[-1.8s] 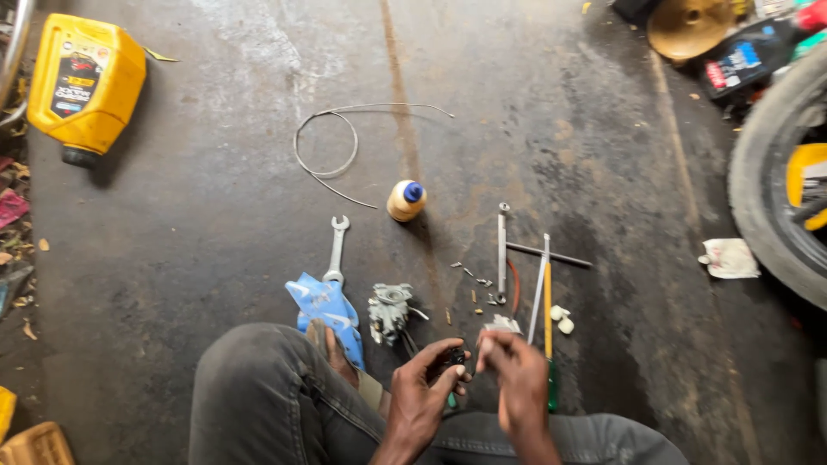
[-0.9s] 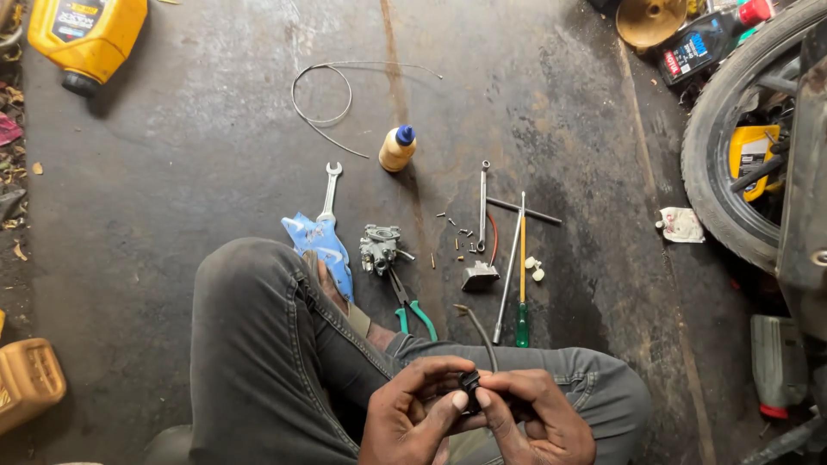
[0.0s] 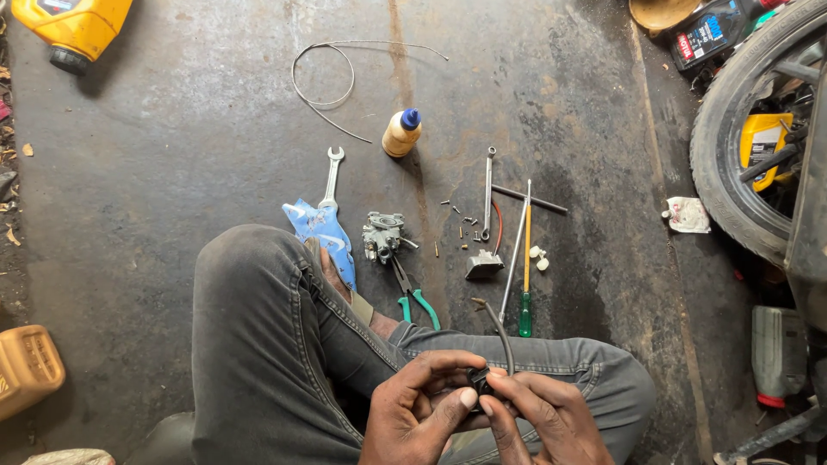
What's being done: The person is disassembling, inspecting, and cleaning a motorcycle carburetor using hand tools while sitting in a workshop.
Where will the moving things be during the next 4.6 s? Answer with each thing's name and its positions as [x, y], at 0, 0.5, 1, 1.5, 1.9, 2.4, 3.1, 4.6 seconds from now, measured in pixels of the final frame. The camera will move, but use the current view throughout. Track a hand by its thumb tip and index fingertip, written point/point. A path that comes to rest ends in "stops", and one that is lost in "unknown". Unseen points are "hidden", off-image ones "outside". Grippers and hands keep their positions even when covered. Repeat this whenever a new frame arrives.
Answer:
small black switch with cable: [479, 385] [477, 382] [481, 378] [483, 378] [480, 370] [484, 367] [470, 347] [478, 357]
left hand: [467, 390]/[476, 357] [467, 381]/[475, 353] [473, 385]/[477, 353] [472, 384]/[475, 352] [469, 370]/[469, 349] [473, 362]/[484, 344] [459, 341]/[463, 332] [470, 360]/[468, 344]
right hand: [491, 405]/[497, 379] [490, 400]/[494, 374] [498, 385]/[505, 365] [502, 389]/[511, 363] [486, 396]/[509, 350] [512, 382]/[529, 353] [489, 372]/[501, 344] [491, 367]/[497, 348]

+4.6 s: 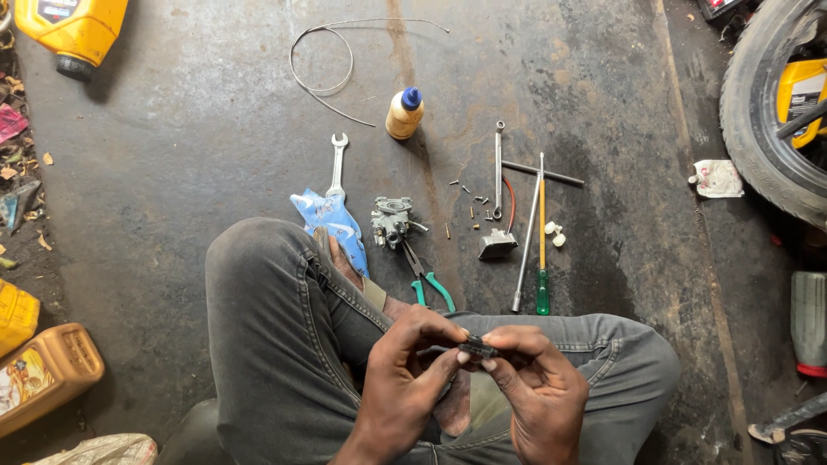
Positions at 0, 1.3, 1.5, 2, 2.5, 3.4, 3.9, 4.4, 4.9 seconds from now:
small black switch with cable: [477, 349] [487, 265] [496, 207] [459, 155] stops
grey metal carburetor body: [392, 220] [392, 220] [392, 220] [392, 220] [381, 229] [385, 273] [381, 277] [381, 273] [436, 283]
left hand: [462, 355]/[461, 338] [411, 242]/[406, 224] [363, 210]/[365, 206] [355, 199]/[354, 194] [330, 200]/[331, 192] [357, 232]/[391, 242] [363, 231]/[377, 245] [360, 233]/[380, 243] [399, 237]/[415, 260]
right hand: [487, 360]/[493, 341] [506, 270]/[503, 263] [499, 203]/[499, 199] [464, 178]/[466, 166] [396, 256]/[381, 230] [405, 280]/[408, 250] [398, 287]/[403, 258] [401, 277]/[410, 257] [478, 258]/[456, 241]

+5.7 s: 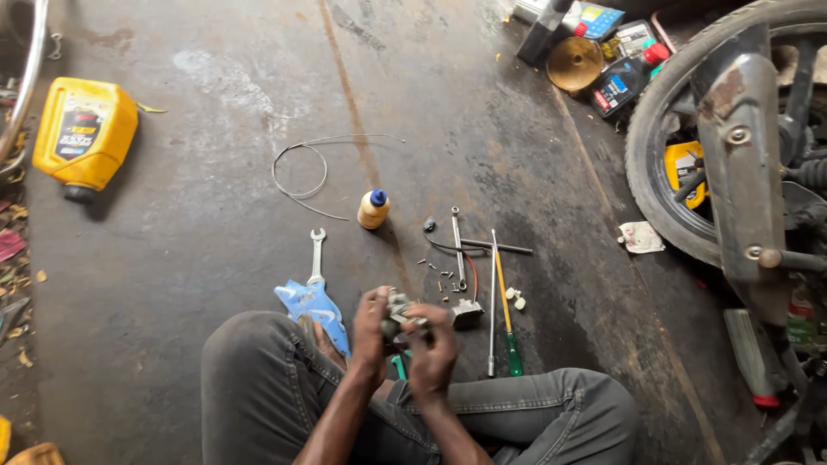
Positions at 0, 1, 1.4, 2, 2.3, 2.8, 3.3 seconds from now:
grey metal carburetor body: [402, 319] [393, 301] [391, 307] [390, 314] [391, 317] [407, 331] [404, 325]
long yellow screwdriver with green handle: [505, 305] [505, 305] [512, 313] [543, 279] [513, 314] [467, 308] [485, 323]
left hand: [384, 295]/[393, 295] [362, 285]/[373, 280] [361, 289]/[377, 284] [362, 294]/[384, 286] [360, 292]/[392, 286] [394, 299]/[423, 304] [388, 295]/[410, 292]
right hand: [410, 319]/[415, 312] [547, 301]/[540, 296] [516, 334]/[528, 325] [550, 310]/[549, 307] [519, 350]/[507, 344] [477, 343]/[464, 346] [471, 381]/[473, 348]

